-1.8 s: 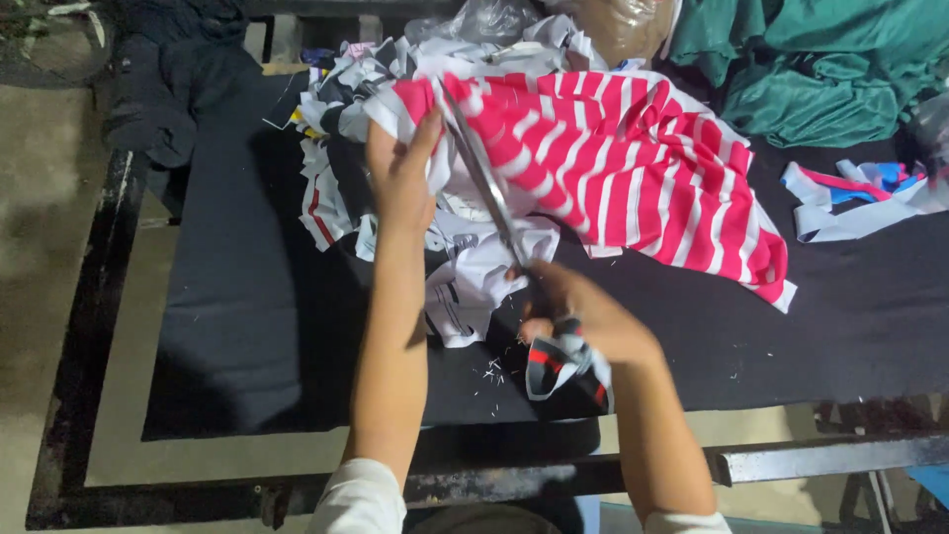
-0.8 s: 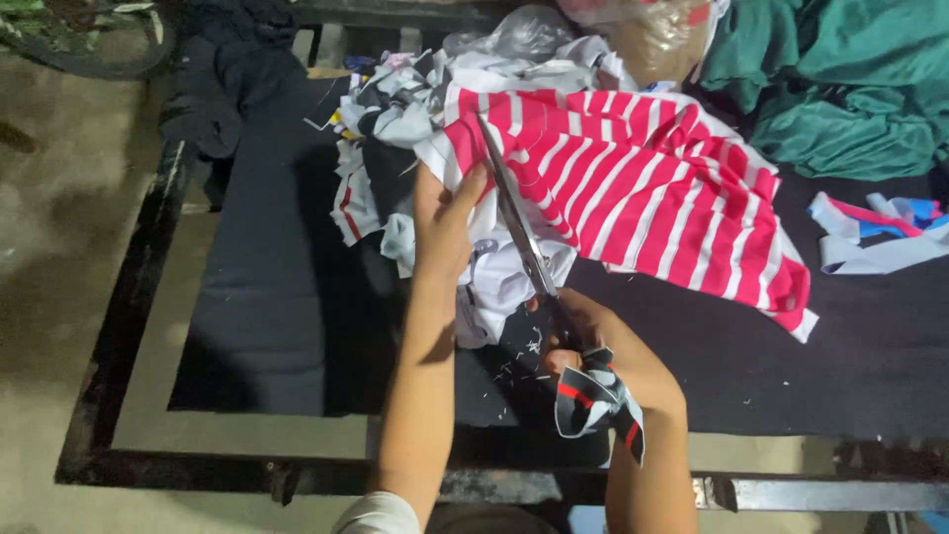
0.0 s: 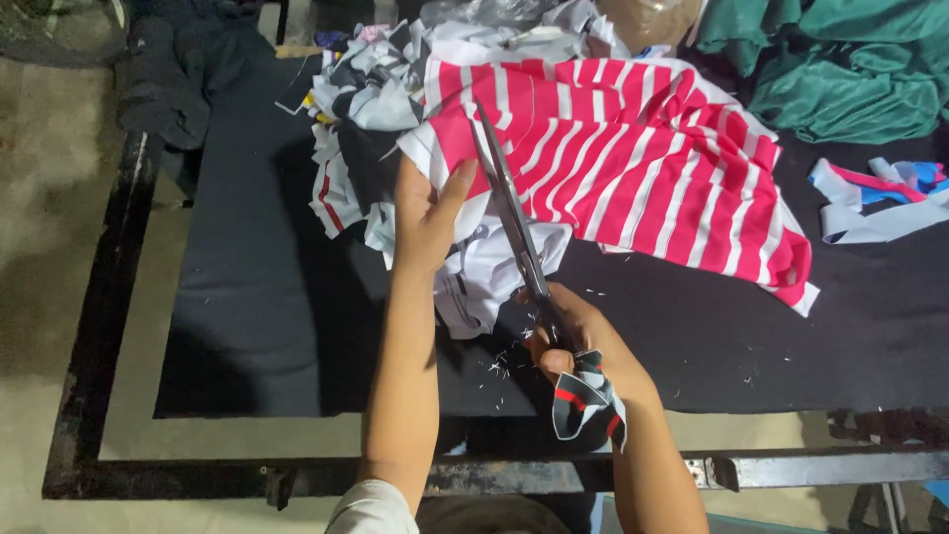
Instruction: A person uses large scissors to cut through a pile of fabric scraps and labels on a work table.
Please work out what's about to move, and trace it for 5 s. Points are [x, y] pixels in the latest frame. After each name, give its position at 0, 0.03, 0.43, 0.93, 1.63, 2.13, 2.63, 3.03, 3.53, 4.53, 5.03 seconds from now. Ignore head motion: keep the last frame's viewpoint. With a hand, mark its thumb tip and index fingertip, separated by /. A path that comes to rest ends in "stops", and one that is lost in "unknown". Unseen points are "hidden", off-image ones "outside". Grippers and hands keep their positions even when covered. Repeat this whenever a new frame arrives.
large tailor's scissors: [531, 270] [529, 271] [526, 282] [530, 292] [548, 290] [550, 287] [546, 282] [549, 283] [546, 285] [543, 304] [629, 256]
pink and white striped fabric: [623, 160] [620, 160] [622, 168] [627, 170] [638, 174] [641, 170] [641, 171] [642, 171] [641, 171] [632, 172] [634, 178]
left hand: [481, 161]/[448, 112] [481, 160]/[447, 110] [473, 179]/[443, 129] [493, 184]/[462, 128] [524, 208]/[499, 141] [524, 218]/[503, 148] [533, 216]/[510, 147] [529, 218]/[503, 146] [534, 223]/[506, 144] [500, 198]/[460, 124] [438, 158]/[443, 144]
right hand: [533, 358]/[513, 307] [531, 356]/[513, 305] [528, 381]/[509, 315] [529, 393]/[518, 319] [539, 388]/[524, 315] [537, 383]/[531, 305] [534, 367]/[528, 302] [538, 362]/[526, 315] [537, 363]/[526, 314] [575, 409]/[518, 350] [583, 337]/[601, 269]

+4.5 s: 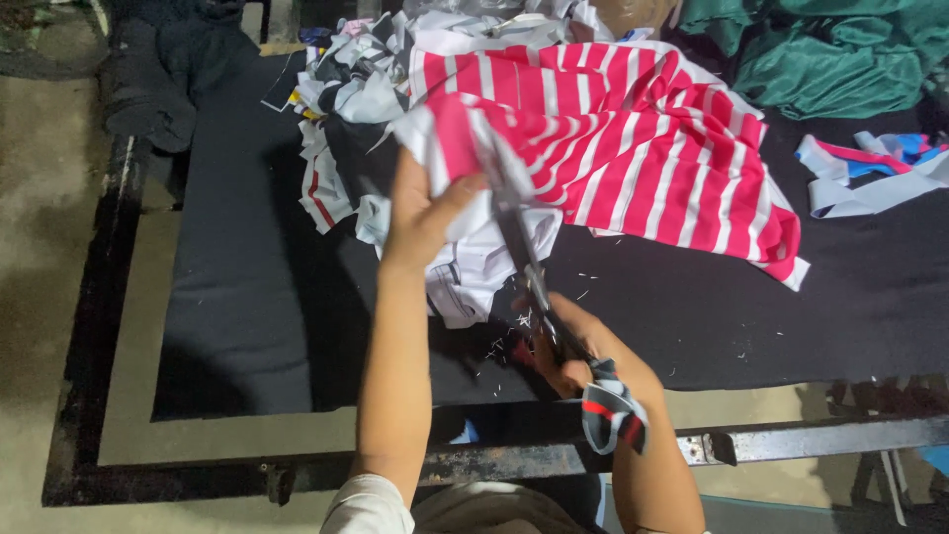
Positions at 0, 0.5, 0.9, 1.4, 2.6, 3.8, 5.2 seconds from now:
large tailor's scissors: [532, 277] [616, 227] [649, 112] [682, 130] [655, 125] [581, 372] [551, 331]
pink and white striped fabric: [615, 144] [618, 151] [609, 149] [611, 152] [605, 164] [606, 158] [612, 167]
left hand: [487, 175]/[444, 104] [424, 138]/[429, 126] [510, 186]/[516, 157] [522, 180]/[499, 201] [532, 199]/[510, 214] [491, 222]/[481, 160] [526, 266]/[527, 197]
right hand: [567, 377]/[511, 326] [573, 309]/[590, 244] [554, 204]/[589, 162] [618, 218]/[652, 159] [594, 239]/[631, 161] [638, 488]/[552, 404] [570, 453]/[527, 360]

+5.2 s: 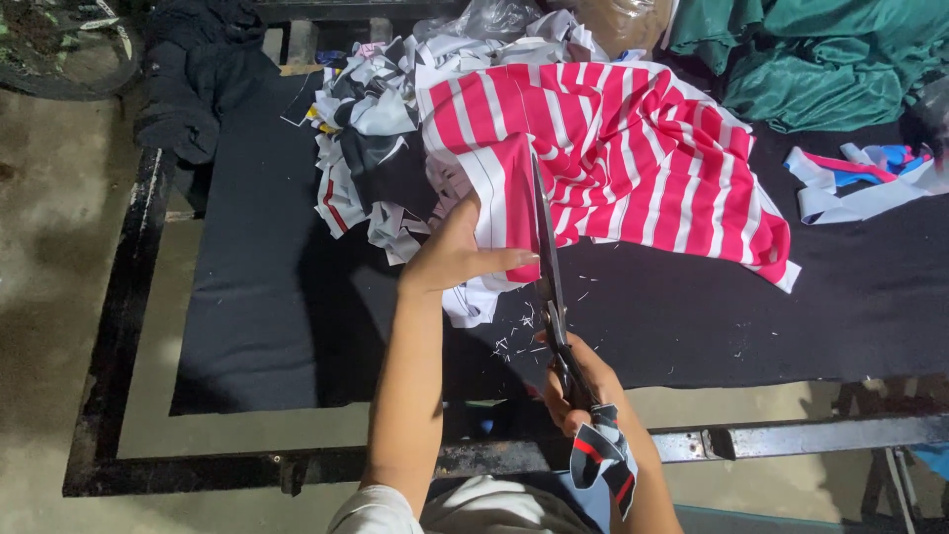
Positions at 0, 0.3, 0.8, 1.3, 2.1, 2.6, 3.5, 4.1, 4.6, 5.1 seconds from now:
right hand: [573, 421]/[532, 345] [565, 416]/[530, 340] [573, 409]/[528, 338] [557, 391]/[528, 336] [554, 384]/[525, 338] [566, 392]/[524, 337] [552, 393]/[525, 337] stops

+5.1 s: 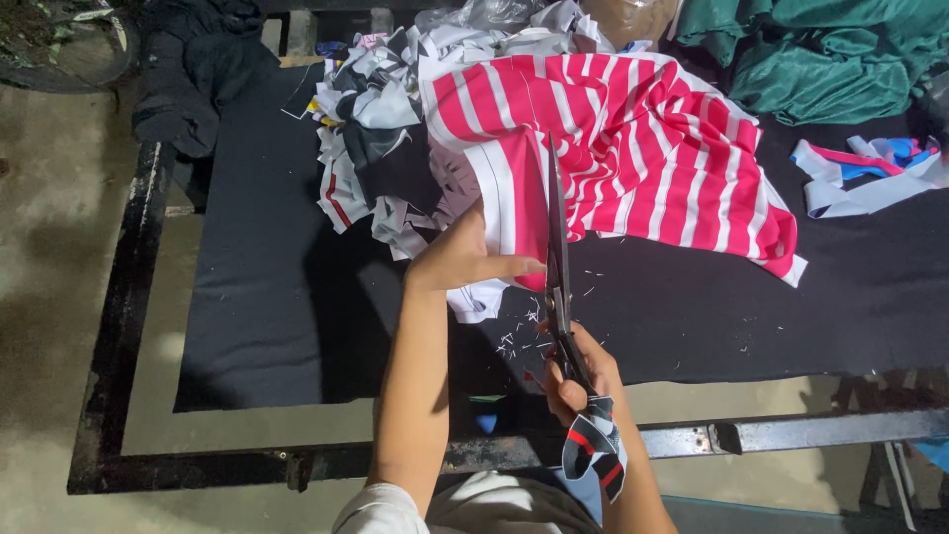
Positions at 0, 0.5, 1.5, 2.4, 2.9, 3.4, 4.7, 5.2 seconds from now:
large tailor's scissors: [560, 303] [560, 302] [560, 299] [699, 232] [643, 124] [554, 145] [687, 89] [684, 130]
pink and white striped fabric: [612, 154] [612, 155] [612, 153] [610, 150] [604, 143] [603, 148] [608, 115] [578, 132]
left hand: [539, 264]/[538, 201] [539, 266]/[537, 209] [538, 264]/[537, 200] [530, 236]/[517, 165] [575, 277]/[562, 182] [540, 197]/[523, 196] [497, 11]/[488, 15] [465, 183]/[458, 185]
right hand: [564, 387]/[535, 335] [560, 384]/[535, 335] [552, 375]/[535, 335] [665, 289]/[674, 262] [578, 197]/[626, 140] [552, 247]/[556, 176] [654, 149]/[696, 104] [637, 177]/[689, 140]

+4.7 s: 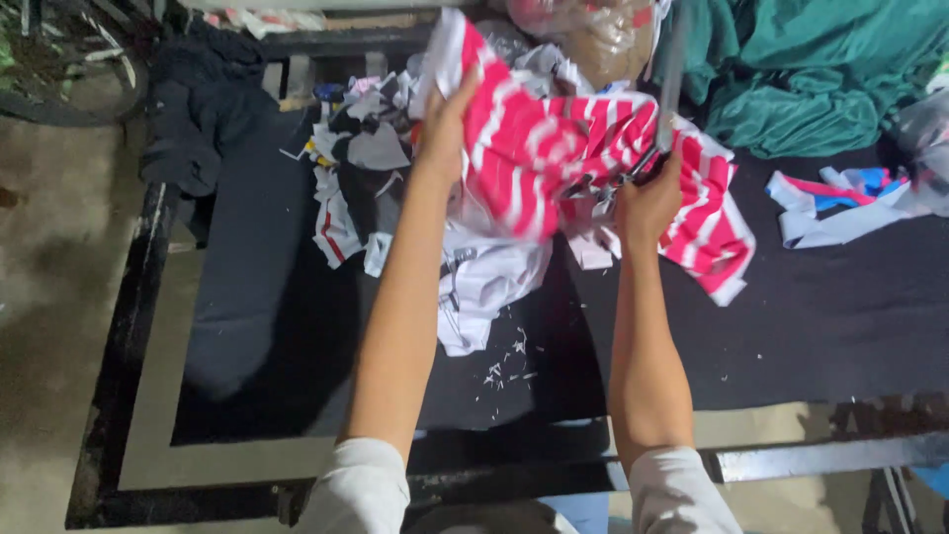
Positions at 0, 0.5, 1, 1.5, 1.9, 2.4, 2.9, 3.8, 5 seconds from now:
large tailor's scissors: [664, 126] [661, 167] [598, 205] [650, 216] [731, 270] [714, 282] [665, 291] [621, 295] [621, 295]
pink and white striped fabric: [586, 156] [559, 171] [559, 182] [567, 195] [566, 189] [565, 181] [563, 190] [562, 188] [514, 177]
left hand: [476, 71]/[471, 67] [452, 219]/[447, 219] [491, 267]/[486, 254] [518, 303]/[520, 281] [459, 247]/[451, 236] [456, 241]/[445, 229] [455, 247]/[447, 232] [436, 241]/[438, 234] [439, 240]/[441, 236]
right hand: [632, 185]/[670, 143] [616, 212]/[663, 178] [565, 255]/[604, 219] [610, 252]/[642, 230] [693, 298]/[743, 293] [668, 302]/[700, 305] [577, 310]/[613, 297] [604, 173]/[625, 170] [616, 112]/[632, 91]

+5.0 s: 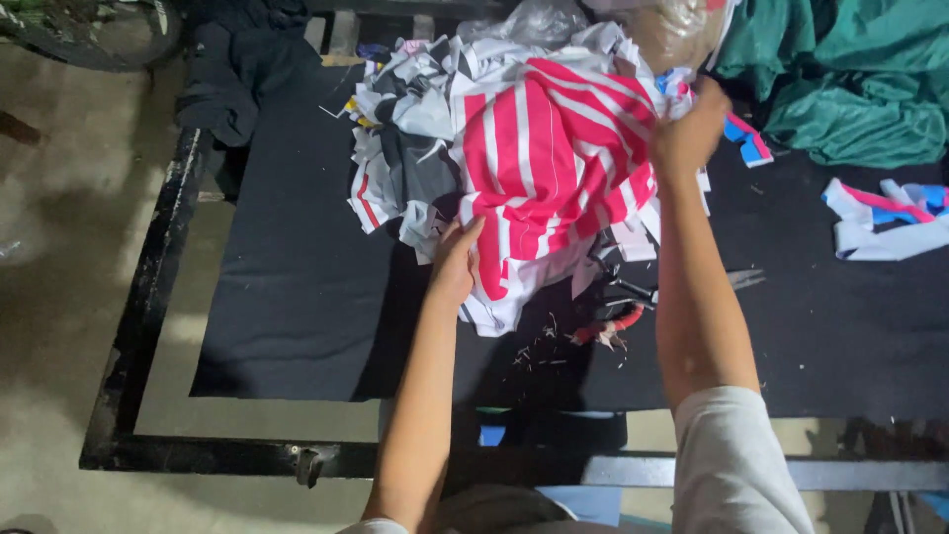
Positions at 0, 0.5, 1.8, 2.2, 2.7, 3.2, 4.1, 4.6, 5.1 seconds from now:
pink and white striped fabric: [564, 160] [569, 161] [589, 165] [601, 163] [541, 163] [555, 168] [551, 147] [561, 149] [564, 163]
left hand: [484, 218]/[481, 216] [488, 221]/[488, 205] [552, 287]/[551, 280] [554, 272]/[542, 277] [538, 242]/[523, 218] [533, 243]/[526, 223] [495, 224]/[506, 215] [522, 233]/[514, 211] [503, 239]/[492, 229]
right hand: [677, 101]/[696, 80] [684, 107]/[696, 94] [601, 113]/[617, 116] [543, 68]/[537, 73] [587, 161]/[601, 145] [552, 263]/[549, 260] [526, 50]/outside [533, 237]/[555, 238] [622, 203]/[627, 195]

